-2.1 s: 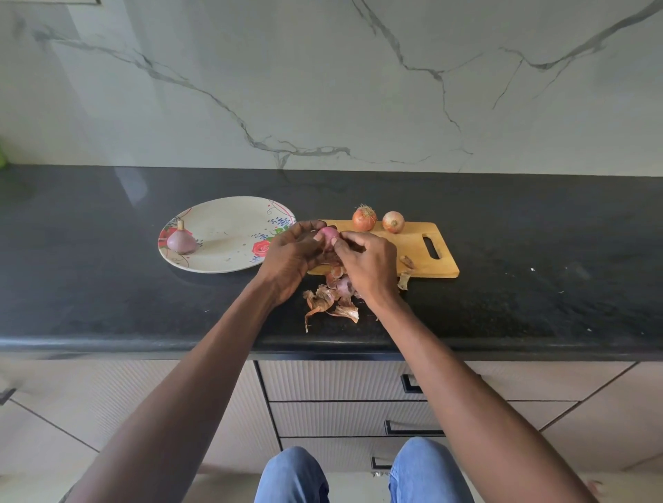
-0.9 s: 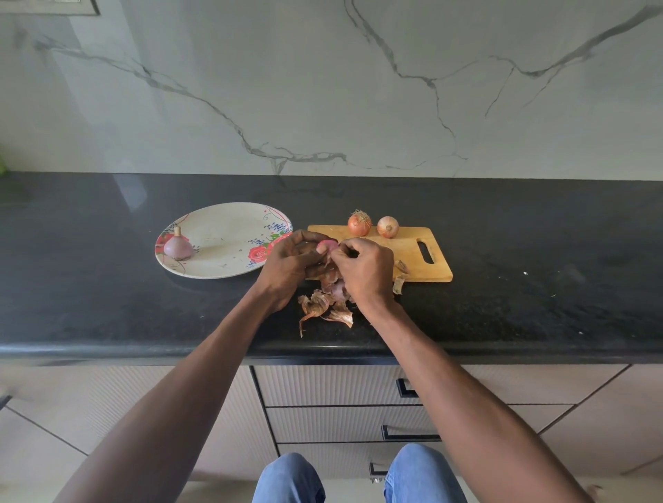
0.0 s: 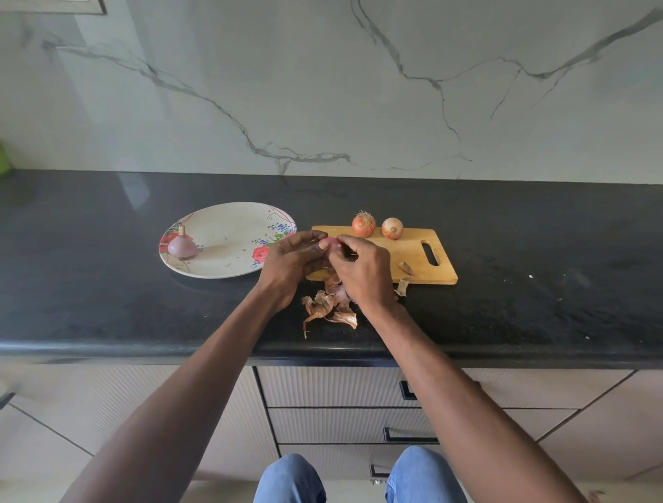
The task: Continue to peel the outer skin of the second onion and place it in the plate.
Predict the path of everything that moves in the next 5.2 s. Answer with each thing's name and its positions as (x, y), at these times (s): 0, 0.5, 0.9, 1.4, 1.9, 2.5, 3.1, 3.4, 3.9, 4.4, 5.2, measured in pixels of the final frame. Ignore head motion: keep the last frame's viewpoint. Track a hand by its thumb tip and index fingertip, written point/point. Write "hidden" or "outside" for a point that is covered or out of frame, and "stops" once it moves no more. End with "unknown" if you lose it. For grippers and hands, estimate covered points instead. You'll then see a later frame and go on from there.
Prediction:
right hand: (334, 244)/(335, 244) (339, 249)/(342, 261) (344, 244)/(345, 257) (330, 242)/(337, 240) (336, 249)/(338, 261) (345, 244)/(346, 240) (335, 246)/(334, 236) (336, 246)/(340, 239) (336, 247)/(338, 243) (347, 241)/(344, 254) (332, 253)/(340, 264)

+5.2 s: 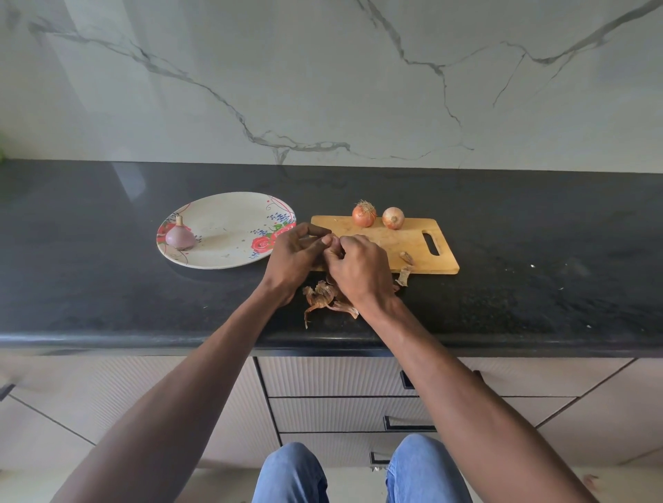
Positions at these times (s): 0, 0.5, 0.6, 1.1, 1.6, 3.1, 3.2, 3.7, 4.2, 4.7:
left hand: (330, 239)/(332, 239) (330, 238)/(331, 237) (331, 238)/(331, 238) (324, 236)/(326, 229) (318, 235)/(328, 225) (330, 243)/(336, 234) (330, 242)/(335, 233) (320, 237)/(327, 229) (317, 233)/(321, 224) (331, 241)/(328, 236)
right hand: (332, 243)/(340, 254) (336, 242)/(344, 255) (336, 243)/(344, 255) (338, 230)/(347, 253) (349, 233)/(341, 242) (335, 239)/(338, 246) (336, 237)/(338, 244) (344, 234)/(345, 228) (330, 237)/(339, 223) (331, 238)/(333, 248)

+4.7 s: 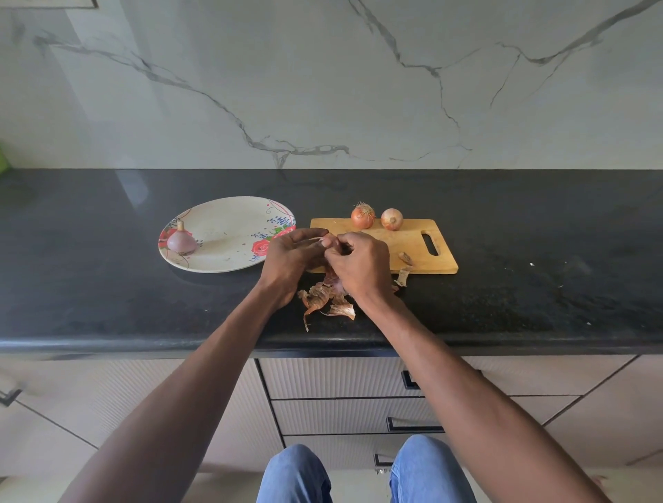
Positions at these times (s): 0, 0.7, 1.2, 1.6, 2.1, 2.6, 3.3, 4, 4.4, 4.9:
small purple onion: (329, 243) (331, 243) (326, 239) (323, 240) (316, 231) (325, 242) (329, 244) (325, 240) (324, 241) (330, 245)
left hand: (330, 243)/(328, 238) (330, 240)/(329, 237) (318, 238)/(323, 233) (317, 238)/(321, 234) (308, 230)/(311, 222) (320, 237)/(321, 234) (325, 241)/(326, 241) (320, 235)/(323, 231) (321, 238)/(325, 232) (328, 244)/(331, 239)
right hand: (330, 240)/(332, 250) (333, 239)/(337, 241) (341, 237)/(341, 234) (340, 240)/(338, 238) (338, 243)/(338, 241) (330, 246)/(335, 234) (335, 241)/(342, 257) (346, 234)/(348, 232) (329, 241)/(335, 228) (329, 240)/(337, 251)

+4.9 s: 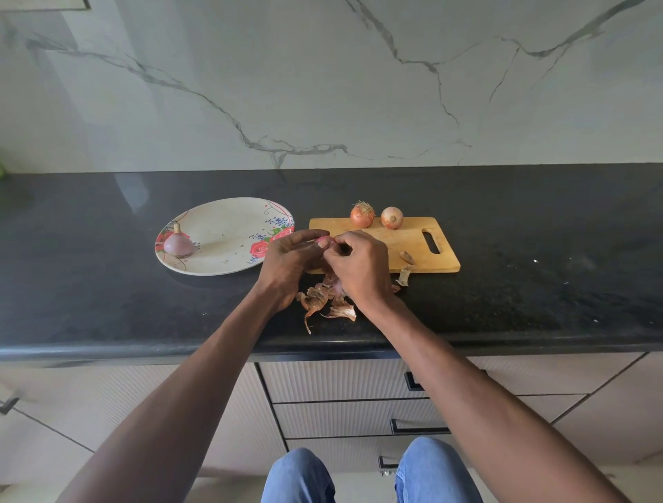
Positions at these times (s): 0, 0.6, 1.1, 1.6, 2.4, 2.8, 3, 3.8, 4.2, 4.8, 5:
left hand: (327, 244)/(330, 238) (324, 243)/(329, 238) (329, 240)/(327, 239) (316, 243)/(317, 236) (322, 247)/(328, 240) (324, 246)/(330, 240) (334, 247)/(330, 237) (317, 243)/(324, 238) (319, 241)/(320, 233) (314, 239)/(326, 242) (309, 238)/(321, 241)
right hand: (328, 239)/(336, 251) (341, 241)/(343, 238) (342, 241)/(342, 239) (340, 236)/(345, 229) (333, 244)/(334, 243) (345, 237)/(345, 230) (352, 236)/(348, 227) (344, 236)/(340, 236) (332, 241)/(336, 236) (339, 243)/(342, 238) (347, 246)/(346, 240)

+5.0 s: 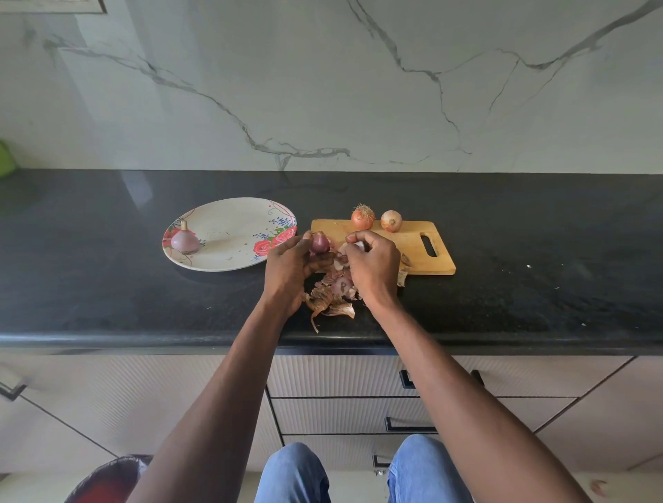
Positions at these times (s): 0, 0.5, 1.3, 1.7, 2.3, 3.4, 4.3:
left hand: (311, 238)/(322, 241) (318, 240)/(325, 238) (324, 242)/(328, 243) (319, 244)/(328, 244) (321, 245)/(327, 240) (310, 240)/(308, 229) (322, 243)/(327, 237)
right hand: (347, 246)/(346, 241) (325, 246)/(330, 232) (330, 244)/(336, 256) (327, 244)/(334, 247) (339, 244)/(339, 240) (339, 248)/(343, 235) (344, 240)/(343, 253)

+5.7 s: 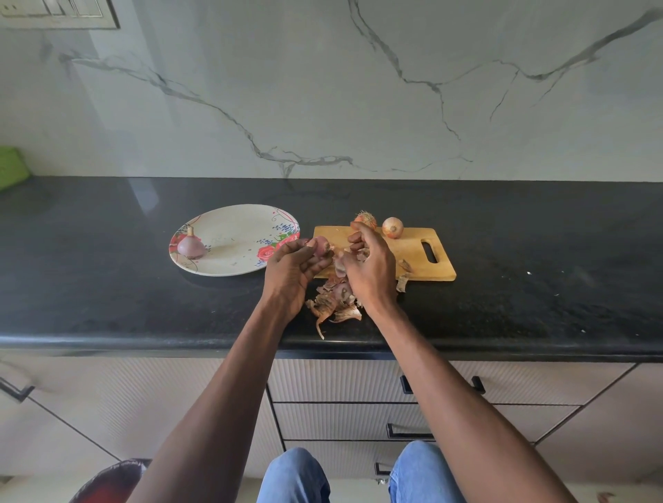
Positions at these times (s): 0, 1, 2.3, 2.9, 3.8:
small purple onion: (319, 246) (324, 246) (331, 253) (331, 248) (241, 244)
left hand: (315, 246)/(316, 244) (329, 248)/(317, 245) (340, 257)/(342, 238) (326, 245)/(335, 243) (251, 248)/(238, 230)
right hand: (340, 253)/(349, 231) (332, 242)/(336, 257) (339, 241)/(344, 262) (351, 239)/(344, 250) (306, 242)/(296, 238)

